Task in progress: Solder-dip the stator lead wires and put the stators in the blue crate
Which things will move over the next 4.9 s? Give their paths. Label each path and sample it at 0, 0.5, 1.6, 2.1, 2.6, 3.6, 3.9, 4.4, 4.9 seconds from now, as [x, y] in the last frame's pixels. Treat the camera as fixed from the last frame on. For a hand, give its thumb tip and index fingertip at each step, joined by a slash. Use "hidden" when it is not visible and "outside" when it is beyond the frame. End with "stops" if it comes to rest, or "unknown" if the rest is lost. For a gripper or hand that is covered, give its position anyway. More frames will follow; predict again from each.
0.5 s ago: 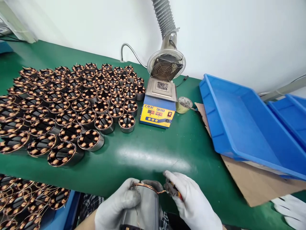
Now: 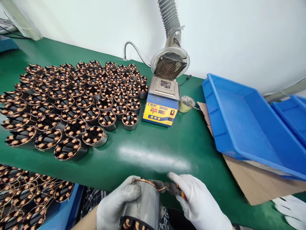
copper-wound stator: [142, 206] [146, 198] [142, 205] [147, 204] [145, 202] [149, 202] [149, 202] [148, 201] [148, 192]
red-handled cutting pliers: [177, 190] [184, 211] [175, 193] [181, 218] [178, 206] [174, 187] [171, 191] [170, 190] [192, 157]
left hand: [144, 187]/[157, 187] [147, 222]/[164, 216] [139, 197]/[148, 187] [151, 225]/[165, 222] [151, 195]/[157, 192] [147, 209]/[145, 191] [148, 205]/[143, 189] [150, 198]/[145, 186] [154, 198]/[152, 196]
right hand: [181, 188]/[167, 175] [180, 216]/[176, 219] [175, 194]/[164, 175] [182, 228]/outside unknown

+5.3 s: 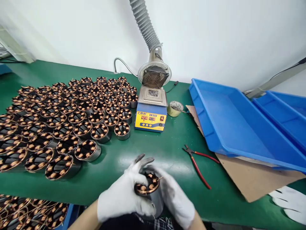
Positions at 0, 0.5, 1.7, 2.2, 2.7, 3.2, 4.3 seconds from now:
copper-wound stator: [149, 190] [150, 177] [151, 181] [141, 178] [142, 178] stops
left hand: [153, 212]/[151, 200] [146, 160]/[149, 160] [144, 160]/[143, 158] [132, 150]/[137, 153] [137, 152]/[137, 157] [142, 163]/[141, 161] [141, 162]/[137, 162]
right hand: [167, 179]/[154, 166] [154, 172]/[144, 162] [159, 168]/[140, 176] [133, 184]/[151, 160] [136, 182]/[148, 160] [135, 183]/[152, 156] [133, 186]/[148, 160]

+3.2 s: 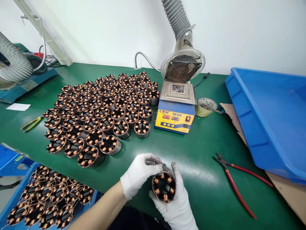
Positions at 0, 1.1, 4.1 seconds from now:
copper-wound stator: [164, 185] [163, 185] [192, 81]
right hand: [154, 187]/[176, 162] [152, 188]/[169, 164] [180, 76]/[187, 70]

